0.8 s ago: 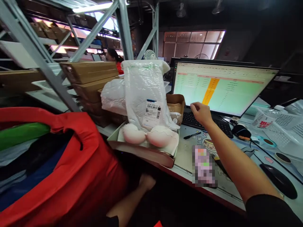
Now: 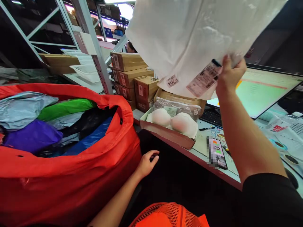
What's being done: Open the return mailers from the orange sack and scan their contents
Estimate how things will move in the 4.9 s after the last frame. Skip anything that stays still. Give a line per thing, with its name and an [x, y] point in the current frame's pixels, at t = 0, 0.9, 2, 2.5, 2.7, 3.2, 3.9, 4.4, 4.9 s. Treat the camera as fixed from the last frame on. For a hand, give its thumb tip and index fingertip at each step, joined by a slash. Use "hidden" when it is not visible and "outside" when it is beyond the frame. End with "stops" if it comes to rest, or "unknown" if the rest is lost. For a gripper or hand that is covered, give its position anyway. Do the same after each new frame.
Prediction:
white bubble mailer: [194, 41] outside [171, 193] [168, 186] [169, 181] stops
cream bra: [172, 121] [172, 121] [166, 119] [179, 102] [190, 101] [189, 112] [181, 115] [179, 115] [178, 113]
left hand: [157, 156]/[159, 153] [145, 226]/outside [157, 226]/outside [178, 180]/[181, 179] [176, 117]/[174, 120] [174, 106]/[167, 100] [162, 102]/[170, 106] [159, 101]/[169, 106] [166, 96]/[175, 98]
right hand: [229, 52]/[227, 52] [259, 208]/[253, 200] [176, 129]/[176, 123] [193, 101]/[193, 98] [197, 95]/[198, 93] [200, 105]/[194, 103] [199, 110]/[189, 109] [195, 111]/[188, 109] [184, 119]/[178, 116]

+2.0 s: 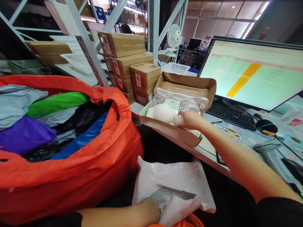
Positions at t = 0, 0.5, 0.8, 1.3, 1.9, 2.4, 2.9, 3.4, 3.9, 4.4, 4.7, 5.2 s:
white bubble mailer: [173, 188] [170, 187] [170, 181] stops
cream bra: [168, 113] [183, 94] [197, 92] [195, 106] [185, 109] [183, 109] [182, 107] [218, 89] [233, 72] [220, 62] [184, 96] [191, 86]
clear plastic zip bag: [180, 102] [180, 102] [180, 102] [180, 102] [180, 102] [180, 102] [180, 102] [179, 110] [180, 111] [182, 107] [182, 117] [189, 113]
left hand: [159, 221]/outside [181, 181]/[184, 179] [180, 112]/[177, 115] [177, 98]/[169, 90] [163, 94]/[172, 98] [160, 92]/[171, 98] [167, 86]/[179, 89] [181, 96]/[180, 91] [179, 106]/[176, 101] [186, 109]/[189, 107] [183, 115]/[185, 111] [184, 126]/[189, 106]
right hand: [179, 124]/[179, 118] [202, 92]/[201, 88] [207, 85]/[207, 82] [210, 97]/[201, 94] [207, 103]/[195, 101] [203, 104]/[193, 102] [189, 115]/[182, 110] [221, 78]/[217, 77] [233, 69]/[231, 68] [228, 58]/[229, 56] [193, 85]/[191, 87] [201, 63]/[195, 62]

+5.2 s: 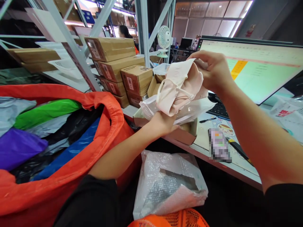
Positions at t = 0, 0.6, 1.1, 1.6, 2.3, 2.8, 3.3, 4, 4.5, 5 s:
cream bra: [180, 86] [174, 105] [174, 104] [179, 100] [177, 103] [177, 103] [176, 106] [174, 109] [170, 114] [170, 112]
clear plastic zip bag: [182, 112] [181, 120] [175, 123] [170, 117] [167, 116] [166, 116] [170, 114] [171, 108] [170, 109] [172, 107]
left hand: [179, 126]/[181, 106] [170, 122]/[167, 118] [173, 122]/[167, 118] [170, 120]/[164, 116] [148, 98]/[150, 99] [149, 100]/[151, 101] [155, 90]/[156, 93] [148, 89]/[149, 91] [145, 86]/[144, 90] [143, 82]/[142, 86]
right hand: [187, 65]/[182, 63] [192, 105]/[190, 106] [176, 116]/[171, 111] [182, 105]/[178, 103] [179, 105]/[174, 102] [182, 105]/[177, 103] unknown

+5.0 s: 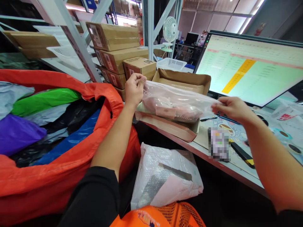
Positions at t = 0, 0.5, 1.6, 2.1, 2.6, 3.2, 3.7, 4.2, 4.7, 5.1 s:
cream bra: [172, 108] [174, 113] [176, 113] [172, 116] [175, 123] [177, 127] [179, 131] stops
clear plastic zip bag: [175, 103] [174, 105] [177, 104] [171, 109] [174, 119] [175, 124] [177, 125] [178, 130] stops
pale green cardboard box: [173, 108] [173, 108] [173, 108] [173, 108] [173, 108] [173, 108] [174, 114] [178, 116] [175, 114] [174, 114]
left hand: [146, 75]/[145, 80] [158, 84]/[154, 87] [142, 75]/[144, 77] [152, 89]/[150, 90] [159, 108]/[156, 107] [174, 116]/[171, 114] [173, 121]/[171, 117] [161, 107]/[159, 108] [149, 102]/[145, 94] [147, 102]/[145, 97]
right hand: [207, 107]/[211, 111] [177, 84]/[174, 76] [216, 98]/[212, 98] [195, 107]/[196, 105] [195, 121]/[191, 116] [174, 122]/[173, 115] [205, 87]/[207, 83] [219, 99]/[228, 82] [204, 110]/[213, 102] [202, 99]/[202, 105]

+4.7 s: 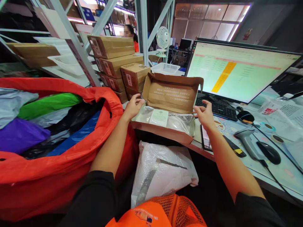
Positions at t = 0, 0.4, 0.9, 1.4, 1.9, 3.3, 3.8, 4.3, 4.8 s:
pale green cardboard box: [167, 112] [167, 111] [168, 116] [173, 112] [170, 115] [166, 123] [168, 122] [167, 124] [164, 127]
left hand: [144, 102]/[141, 96] [143, 103]/[141, 98] [143, 102]/[142, 99] [148, 105]/[149, 88] [146, 104]/[143, 96] [137, 124]/[132, 112] [141, 122]/[138, 106] [140, 128]/[140, 121] [138, 135]/[133, 122]
right hand: [193, 107]/[201, 100] [192, 97]/[192, 103] [197, 121]/[194, 120] [198, 119]/[197, 120] [195, 120]/[194, 119] [188, 135]/[190, 120] [194, 133]/[193, 121] [197, 133]/[192, 129] [192, 146]/[199, 130]

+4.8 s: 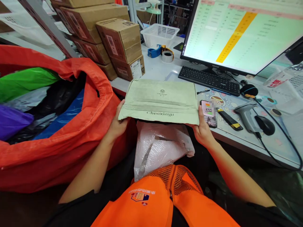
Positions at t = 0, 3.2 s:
pale green cardboard box: [160, 103] [174, 88]
left hand: [132, 114]/[124, 100] [122, 51]/[135, 54]
right hand: [191, 123]/[199, 106] [222, 69]/[208, 71]

